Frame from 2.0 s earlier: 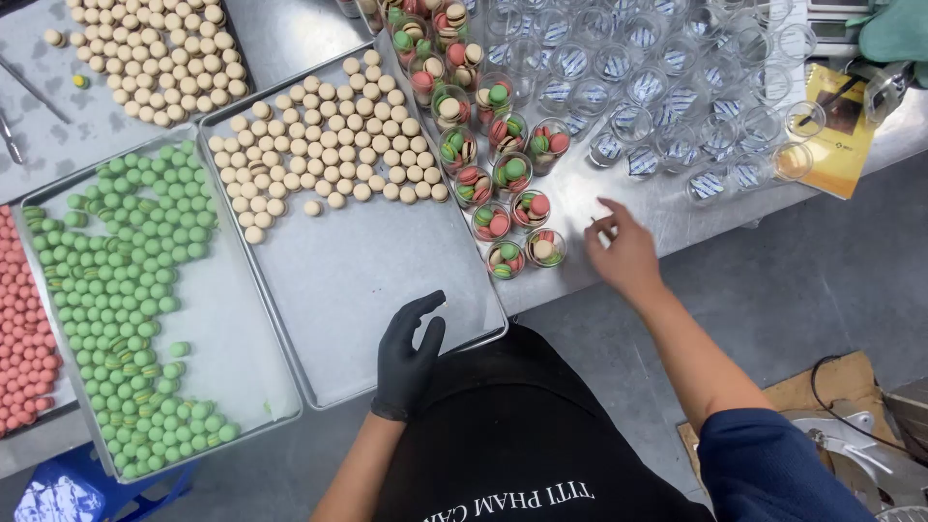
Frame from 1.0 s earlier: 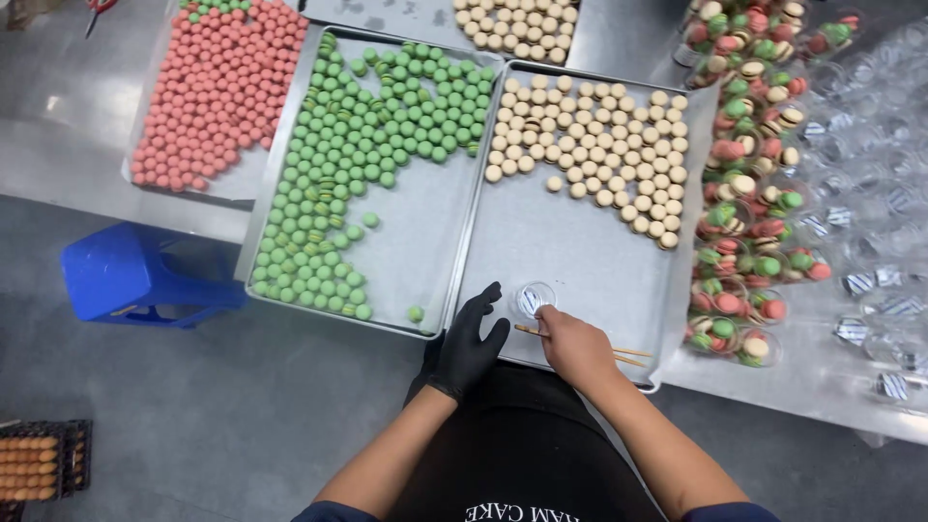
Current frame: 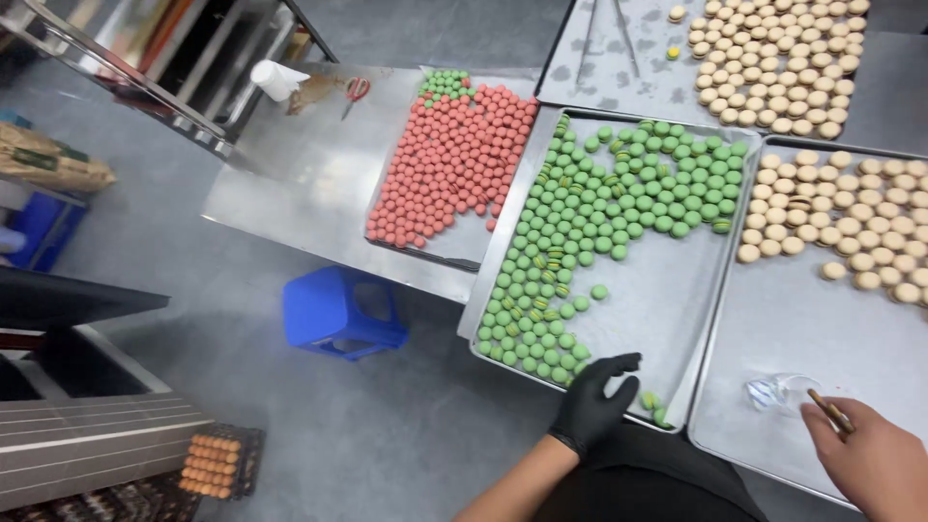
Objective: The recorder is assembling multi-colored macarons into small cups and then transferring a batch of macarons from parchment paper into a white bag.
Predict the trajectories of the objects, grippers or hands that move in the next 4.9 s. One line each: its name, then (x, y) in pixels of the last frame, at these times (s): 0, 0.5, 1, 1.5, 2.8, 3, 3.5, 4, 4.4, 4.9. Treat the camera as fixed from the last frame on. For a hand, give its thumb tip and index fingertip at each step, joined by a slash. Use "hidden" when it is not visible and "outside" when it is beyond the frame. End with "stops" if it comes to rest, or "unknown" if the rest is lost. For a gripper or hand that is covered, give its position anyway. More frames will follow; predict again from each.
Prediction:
empty clear plastic cup: (779, 391) (779, 391) (779, 391) (779, 391) (798, 405) (820, 404) (852, 418) (855, 417) (860, 418) (866, 423)
pair of wooden chopsticks: (831, 413) outside (901, 473) (902, 469) outside outside outside outside outside outside
left hand: (635, 384)/(636, 358) (633, 364)/(640, 343) unknown
right hand: (811, 414)/(832, 412) outside (904, 443)/(896, 450) (912, 448)/(897, 454) outside outside outside outside outside outside

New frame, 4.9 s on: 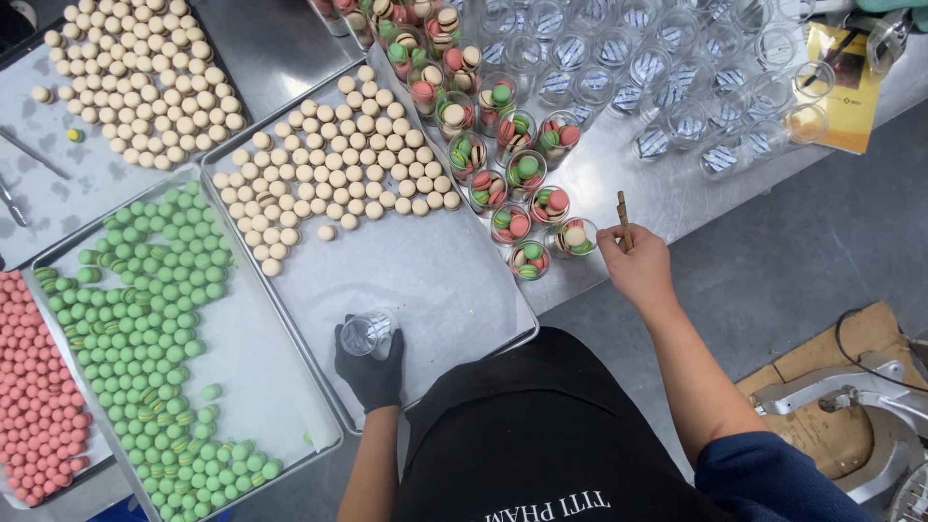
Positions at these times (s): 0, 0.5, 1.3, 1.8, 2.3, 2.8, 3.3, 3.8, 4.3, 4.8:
empty clear plastic cup: (365, 334) (365, 327) (355, 321) (356, 325) (356, 347) (337, 340) stops
pair of wooden chopsticks: (624, 220) (623, 219) (505, 330) (508, 333) (506, 342) (489, 340) (471, 372) (482, 363) (527, 357) (560, 355)
cream macaron: hidden hidden hidden hidden hidden hidden hidden hidden (399, 197) (482, 147)
left hand: (398, 330)/(352, 317) (397, 323)/(353, 312) (390, 322)/(344, 311) (394, 326)/(349, 312) (401, 341)/(352, 326) (346, 347)/(326, 316) (354, 237)/(333, 203) (355, 237)/(351, 216) (416, 204)/(409, 180) (491, 169)/(483, 133)
right hand: (600, 233)/(607, 240) (601, 229)/(603, 241) (472, 333)/(465, 324) (485, 334)/(483, 331) (487, 339)/(486, 338) (473, 334)/(474, 333) (457, 360)/(459, 355) (468, 353)/(469, 346) (510, 347)/(504, 342) (542, 347)/(536, 345)

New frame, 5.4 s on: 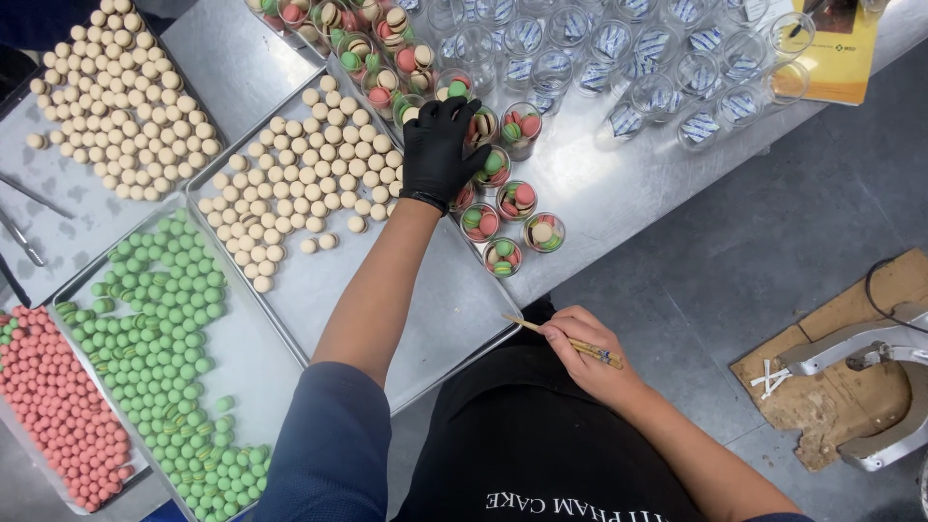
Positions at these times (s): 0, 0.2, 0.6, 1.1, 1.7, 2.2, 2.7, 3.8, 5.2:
pair of wooden chopsticks: (568, 341) (566, 340) (574, 337) (556, 326) (588, 316) (618, 299) (569, 315) (409, 285) (409, 285)
clear cup of mixed macarons: (516, 200) (516, 200) (516, 200) (516, 200) (516, 200) (516, 200) (516, 200) (516, 200) (590, 183)
cream macaron: (474, 129) (474, 128) (481, 121) (447, 165) (442, 249) (502, 203) (495, 200) (495, 200) (585, 183)
left hand: (487, 149)/(476, 104) (483, 127)/(472, 118) (489, 127)/(475, 117) (449, 181)/(436, 158) (445, 265)/(435, 239) (509, 216)/(498, 191) (442, 251)/(434, 217) (390, 294)/(380, 268) (493, 286)/(483, 259)
right hand: (547, 331)/(542, 332) (548, 331)/(542, 331) (550, 326)/(545, 325) (538, 316)/(532, 316) (582, 294)/(571, 318) (615, 273)/(596, 295) (555, 302)/(536, 311) (499, 232)/(509, 199) (579, 206)/(601, 158)

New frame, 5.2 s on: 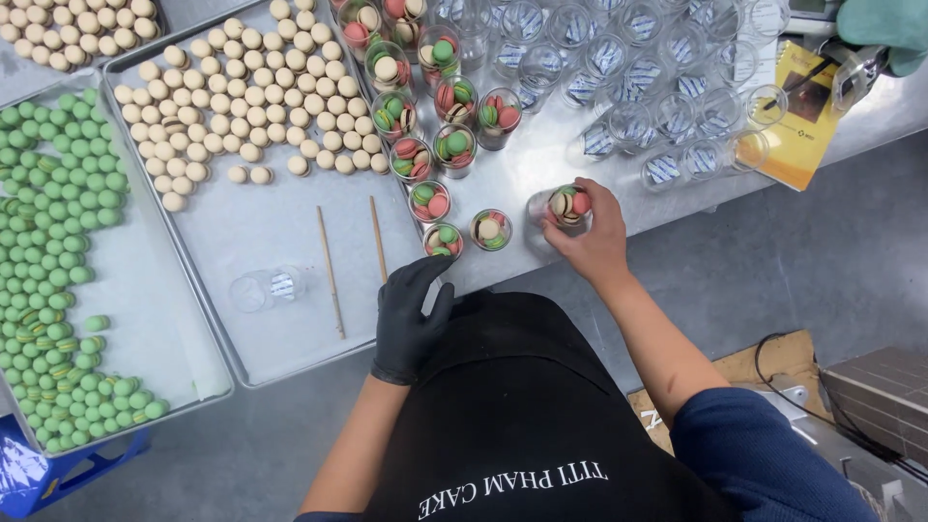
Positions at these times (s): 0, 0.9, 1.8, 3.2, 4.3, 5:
clear cup of mixed macarons: (490, 229) (490, 229) (490, 229) (490, 229) (514, 231) (537, 229)
clear cup of mixed macarons: (563, 206) (573, 224) (560, 212) (504, 180) stops
cream macaron: (558, 204) (568, 220) (556, 207) (496, 175) stops
left hand: (450, 288)/(446, 259) (493, 293)/(494, 263) (468, 290)/(466, 263) (472, 283)/(470, 252) (528, 277)/(536, 240) (498, 284)/(498, 247)
right hand: (547, 225)/(578, 184) (549, 238)/(580, 196) (539, 226)/(564, 186) (502, 267)/(518, 232) (507, 254)/(519, 210) (529, 257)/(539, 210)

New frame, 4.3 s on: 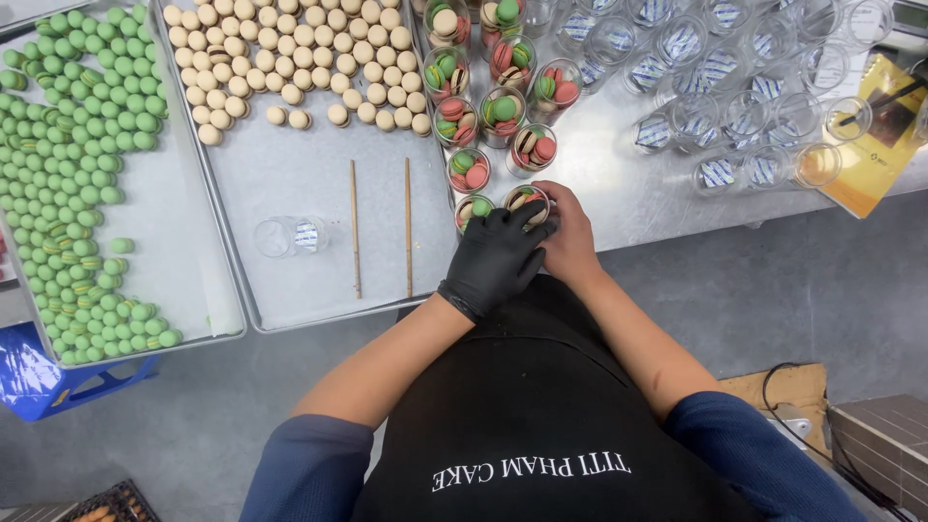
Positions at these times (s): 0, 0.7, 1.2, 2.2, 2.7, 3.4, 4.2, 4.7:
clear cup of mixed macarons: (529, 207) (555, 208) (549, 213) (556, 224) (557, 222) (577, 235) (331, 320) (263, 318)
left hand: (539, 257)/(553, 220) (507, 261)/(512, 223) (504, 267)/(509, 232) (545, 252)/(557, 206) (545, 257)/(551, 214) (305, 221)/(284, 195) (158, 250)/(125, 238) (153, 215)/(126, 209)
right hand: (519, 231)/(537, 186) (541, 237)/(558, 188) (545, 242)/(548, 190) (527, 244)/(556, 191) (537, 238)/(567, 194) (564, 242)/(596, 206) (353, 329)/(365, 282) (285, 326)/(301, 282)

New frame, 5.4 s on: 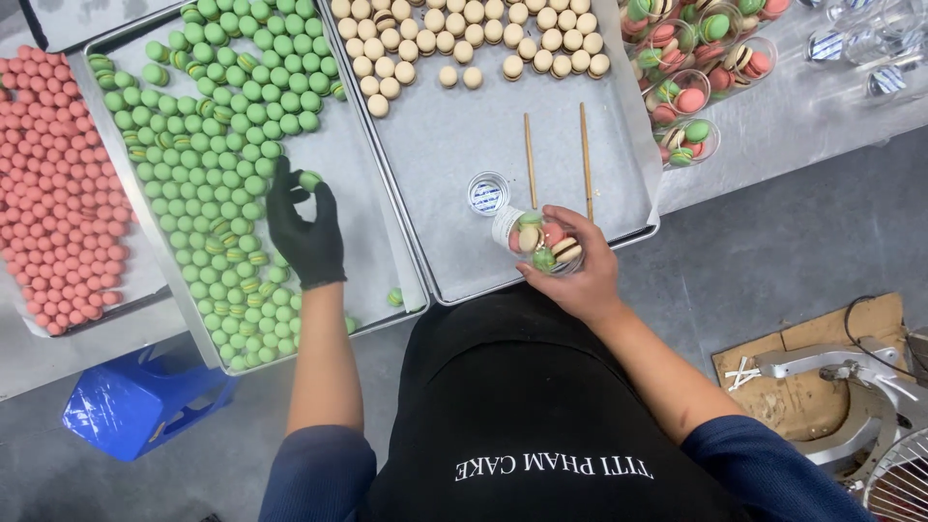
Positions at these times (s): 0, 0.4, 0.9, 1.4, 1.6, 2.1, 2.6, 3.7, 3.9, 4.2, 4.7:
clear cup of mixed macarons: (539, 239) (536, 237) (700, 245) (767, 163) (769, 163) (771, 166) (760, 170) (780, 165) stops
green macaron: (309, 181) (516, 271) (542, 257) (695, 249) (747, 236) (800, 212) (810, 166) (803, 162) (793, 165) stops
left hand: (323, 189)/(284, 158) (510, 282)/(512, 246) (539, 273)/(544, 235) (685, 269)/(702, 228) (737, 256)/(755, 213) (795, 230)/(800, 186) (805, 183)/(815, 140) (812, 184)/(800, 140) (808, 188)/(809, 130) (792, 195)/(796, 148) (784, 196)/(796, 147)
right hand: (520, 266)/(550, 211) (521, 260)/(546, 207) (664, 266)/(738, 217) (745, 176)/(787, 140) (749, 182)/(783, 139) (752, 187)/(776, 140) (745, 197)/(768, 138) (759, 191)/(788, 133) stops

